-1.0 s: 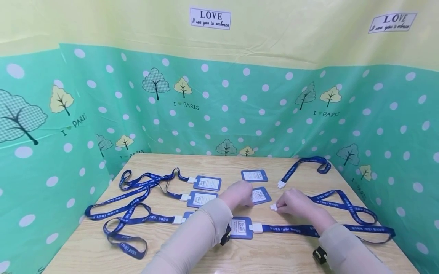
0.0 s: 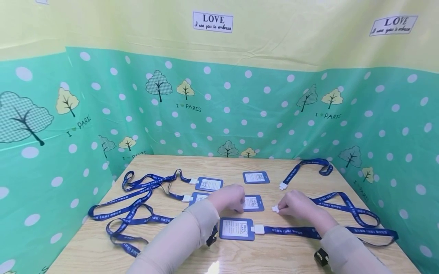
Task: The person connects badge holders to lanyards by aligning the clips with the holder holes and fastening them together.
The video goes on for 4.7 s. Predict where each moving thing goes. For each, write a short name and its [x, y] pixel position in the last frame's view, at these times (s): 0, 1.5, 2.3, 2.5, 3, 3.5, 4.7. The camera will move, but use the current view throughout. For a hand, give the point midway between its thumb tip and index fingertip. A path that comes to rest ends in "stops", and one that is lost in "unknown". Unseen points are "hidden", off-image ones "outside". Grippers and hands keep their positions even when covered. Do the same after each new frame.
right hand: [277, 216] [276, 215] [273, 214] [271, 213] [266, 214] [263, 214] [260, 214]

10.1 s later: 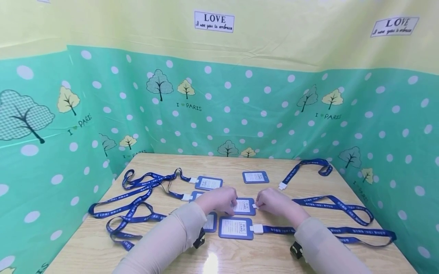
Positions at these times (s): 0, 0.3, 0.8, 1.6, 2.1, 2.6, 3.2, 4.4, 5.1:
blue lanyard with white clip: [328, 205] [325, 206] [324, 208] [324, 208] [320, 204] [313, 198] stops
left hand: [235, 213] [235, 213] [235, 213] [234, 214] [234, 213] [240, 194] [245, 171] [253, 169] [254, 177]
right hand: [254, 210] [255, 209] [255, 210] [255, 213] [254, 211] [256, 193] [266, 167] [280, 166] [282, 179]

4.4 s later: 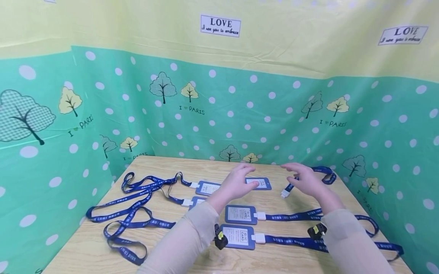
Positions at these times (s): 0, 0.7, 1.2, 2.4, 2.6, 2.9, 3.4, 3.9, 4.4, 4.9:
blue lanyard with white clip: [315, 169] [315, 169] [308, 169] [311, 174] [310, 178] [310, 182] [308, 186] stops
left hand: [256, 176] [257, 183] [258, 190] [255, 192] [254, 193] [252, 195] [252, 199] [247, 203] [245, 201] [249, 189]
right hand: [283, 172] [285, 187] [284, 194] [281, 199] [278, 200] [275, 201] [271, 205] [268, 207] stops

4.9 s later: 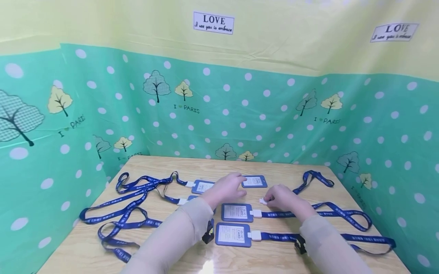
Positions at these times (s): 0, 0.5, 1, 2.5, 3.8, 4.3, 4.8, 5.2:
blue badge holder: [254, 181] [255, 181] [254, 181] [246, 186] [242, 189] [242, 194] stops
left hand: [245, 187] [251, 188] [251, 191] [241, 189] [236, 195] [235, 199] stops

